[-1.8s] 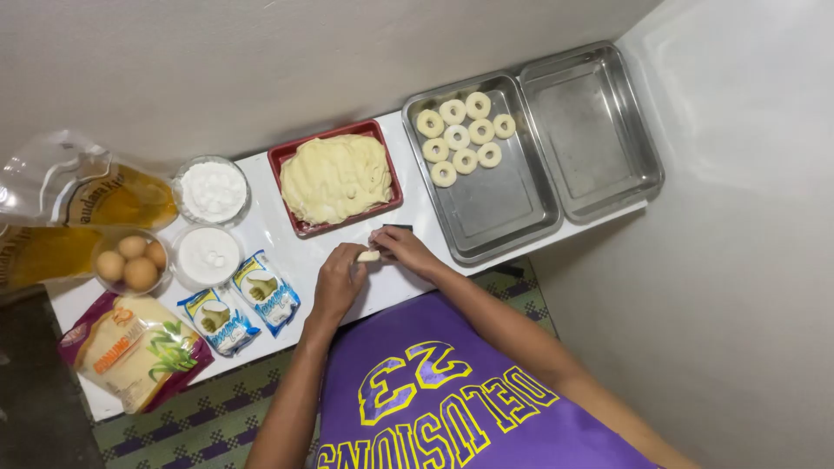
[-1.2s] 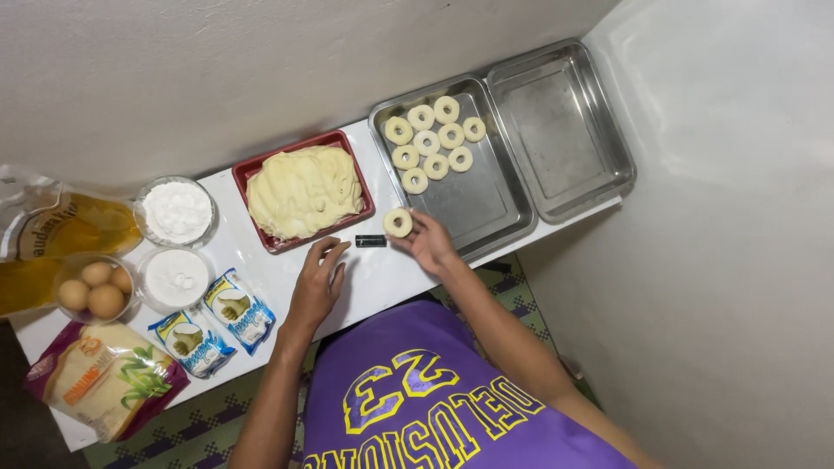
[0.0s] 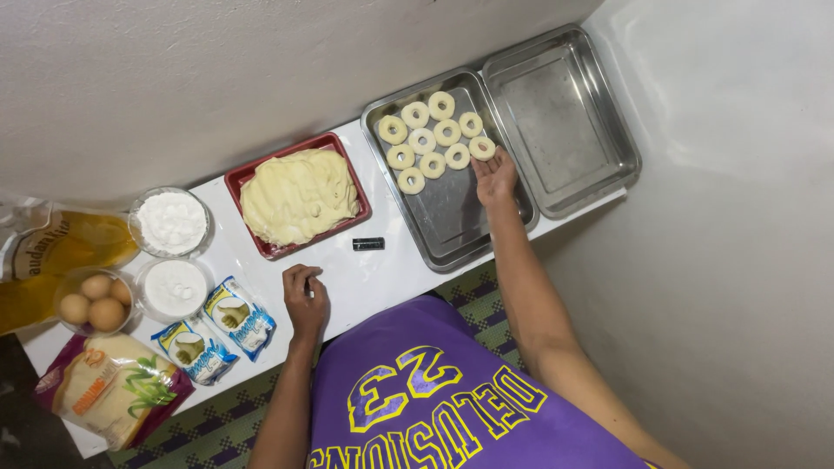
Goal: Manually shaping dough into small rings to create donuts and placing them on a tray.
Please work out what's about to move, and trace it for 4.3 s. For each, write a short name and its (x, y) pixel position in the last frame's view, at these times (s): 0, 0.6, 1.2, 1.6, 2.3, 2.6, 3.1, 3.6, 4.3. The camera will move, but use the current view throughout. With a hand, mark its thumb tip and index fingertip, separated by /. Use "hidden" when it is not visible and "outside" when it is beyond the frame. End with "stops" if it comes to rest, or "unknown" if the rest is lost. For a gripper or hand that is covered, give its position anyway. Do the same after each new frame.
shaped dough ring: (482, 149) (477, 171) stops
left hand: (313, 278)/(319, 270) (314, 280)/(322, 275) (315, 279)/(327, 275) (314, 277)/(323, 275) (304, 280)/(310, 270) (303, 276)/(305, 265) (285, 256)/(283, 249) (301, 258)/(301, 228) (303, 257)/(301, 230)
right hand: (501, 147)/(490, 144) (497, 154)/(489, 147) (487, 173)/(486, 164) (479, 177)/(483, 172) (312, 237)/(311, 217) (320, 221)/(326, 207) (307, 248)/(309, 226) (302, 259)/(302, 235) (316, 255)/(314, 241)

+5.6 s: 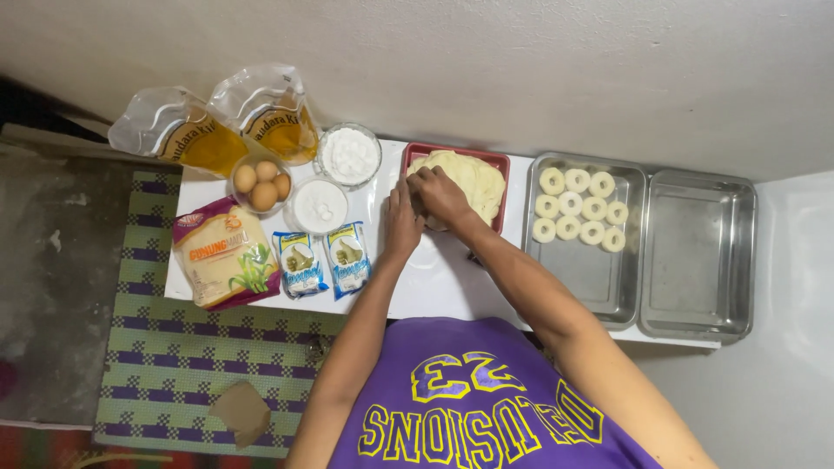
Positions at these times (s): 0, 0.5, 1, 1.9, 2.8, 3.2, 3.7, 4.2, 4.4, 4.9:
small lump of dough: hidden hidden hidden hidden hidden hidden (445, 219) (454, 238) (460, 248) (490, 249)
left hand: (421, 217)/(400, 173) (433, 210)/(412, 176) (422, 207)/(413, 175) (420, 210)/(411, 177) (418, 216)/(425, 173) (422, 208)/(423, 175) stops
right hand: (422, 193)/(410, 177) (434, 187)/(431, 175) (432, 196)/(423, 184) (442, 229)/(439, 212) (432, 199)/(432, 194) (434, 206)/(437, 200) (438, 226)/(443, 209) (448, 245)/(452, 227) (454, 251)/(458, 236) (497, 254)/(499, 241)

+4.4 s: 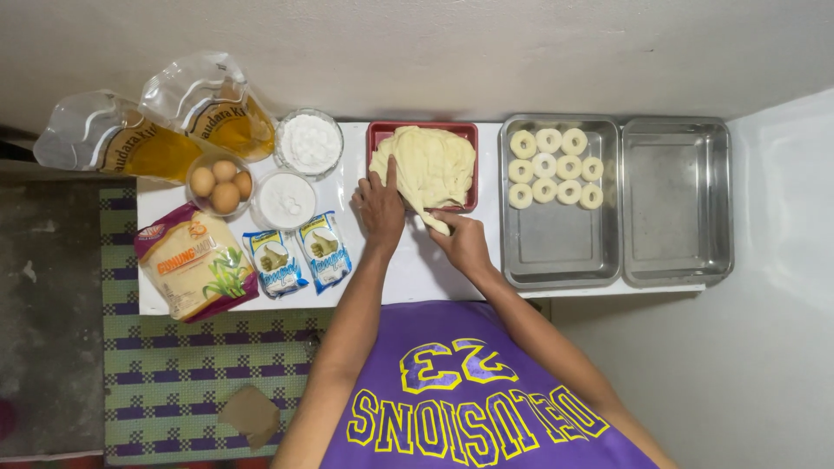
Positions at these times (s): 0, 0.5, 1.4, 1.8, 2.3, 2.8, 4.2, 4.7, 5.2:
small lump of dough: (437, 224) (468, 221) (411, 240) (402, 242) (395, 245) (421, 241) (465, 203) (469, 208) (483, 220)
left hand: (391, 193)/(390, 157) (395, 191)/(384, 153) (414, 213)/(419, 229) (406, 211)/(412, 229) (394, 212)/(402, 240) (419, 207)/(419, 184) (432, 215)/(460, 186) (439, 211)/(457, 183) (439, 212)/(459, 183)
right hand: (431, 228)/(433, 212) (475, 225)/(476, 212) (444, 228)/(441, 230) (453, 223)/(445, 230) (450, 226)/(443, 231) (445, 207)/(429, 204) (456, 204)/(466, 194) (458, 209)/(466, 200) (473, 221)/(472, 218)

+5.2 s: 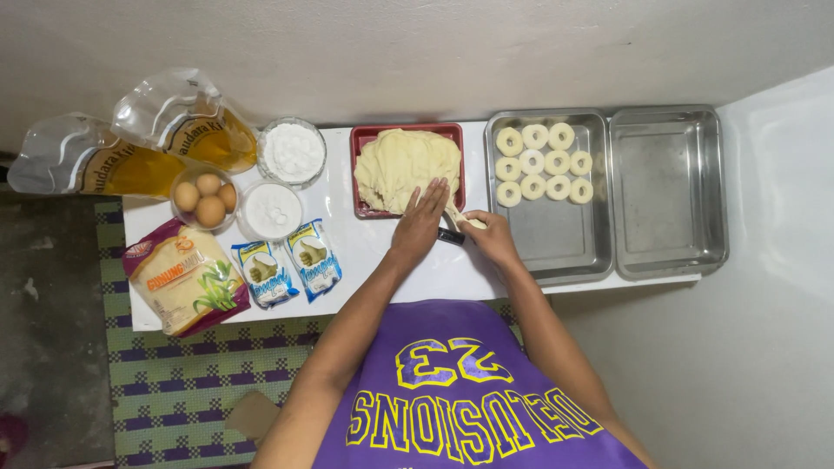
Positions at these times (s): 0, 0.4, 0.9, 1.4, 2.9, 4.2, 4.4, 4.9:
small lump of dough: (470, 223) (472, 231) (443, 242) (405, 223) hidden (465, 208) (458, 223) (446, 221)
left hand: (426, 217)/(445, 187) (425, 214)/(445, 184) (457, 249)/(459, 214) (400, 203)/(409, 208) (439, 226)/(431, 185) (403, 212)/(391, 175) (388, 203)/(383, 174) (390, 220)/(406, 212)
right hand: (461, 224)/(459, 222) (475, 218)/(468, 217) (466, 212)/(443, 212) (431, 232)/(420, 217) (426, 221)/(414, 221) (454, 183)/(447, 189) (455, 185)/(446, 207) (452, 200)/(442, 211)

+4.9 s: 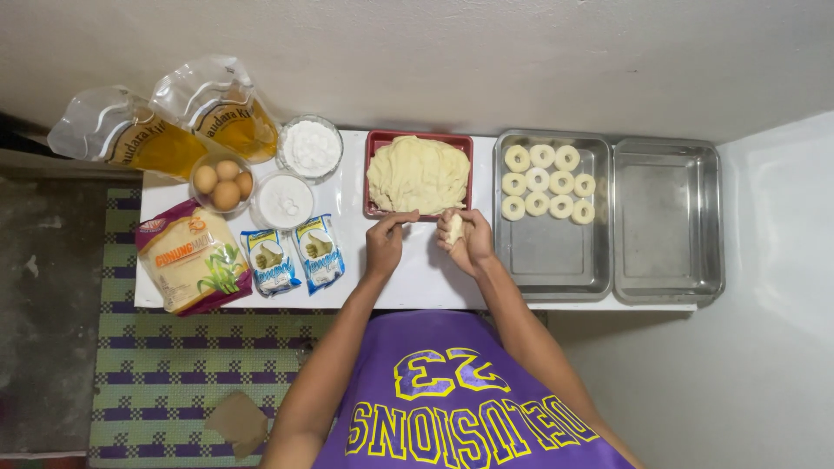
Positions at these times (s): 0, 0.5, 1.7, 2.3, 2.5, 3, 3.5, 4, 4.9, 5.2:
small lump of dough: (453, 228) (456, 239) hidden (443, 249) (442, 247) (438, 242) (435, 237) (397, 225) (431, 228) (443, 230)
left hand: (399, 222)/(415, 216) (396, 228)/(408, 230) (406, 199)/(407, 228) (454, 226)/(455, 199) (444, 219)/(442, 185) (415, 229)/(418, 209) (446, 229)/(445, 221) (387, 198)/(398, 230) (413, 217)/(408, 189) (445, 235)/(448, 212)
right hand: (462, 208)/(451, 218) (460, 204)/(450, 220) (457, 209)/(415, 216) (471, 204)/(434, 198) (446, 210)/(419, 203) (455, 206)/(462, 232) (471, 203)/(412, 209) (466, 202)/(431, 203) (461, 203)/(459, 234) (466, 203)/(422, 204)

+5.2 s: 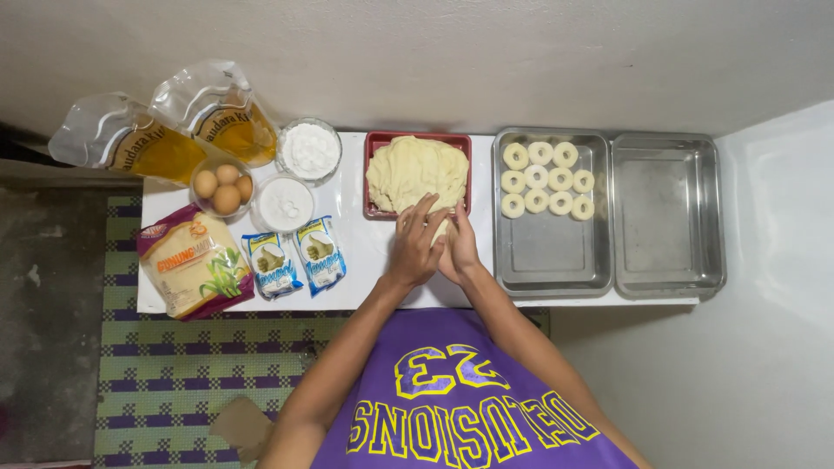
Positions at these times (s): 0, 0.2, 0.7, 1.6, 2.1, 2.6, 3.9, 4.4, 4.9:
small lump of dough: (440, 228) (432, 236) (399, 227) (410, 239) (400, 233) hidden (450, 231) (449, 235) (443, 241)
left hand: (443, 233)/(445, 210) (443, 230)/(442, 217) (393, 200)/(393, 232) (412, 208)/(422, 206) (389, 200)/(395, 236) (450, 232)/(452, 198) (392, 232)/(395, 216) (372, 247)/(376, 236) (370, 253)/(375, 240)
right hand: (463, 200)/(420, 203) (468, 203)/(410, 209) (462, 202)/(421, 204) (461, 205)/(432, 210) (457, 205)/(429, 212) (453, 206)/(415, 201) (466, 195)/(447, 214) stops

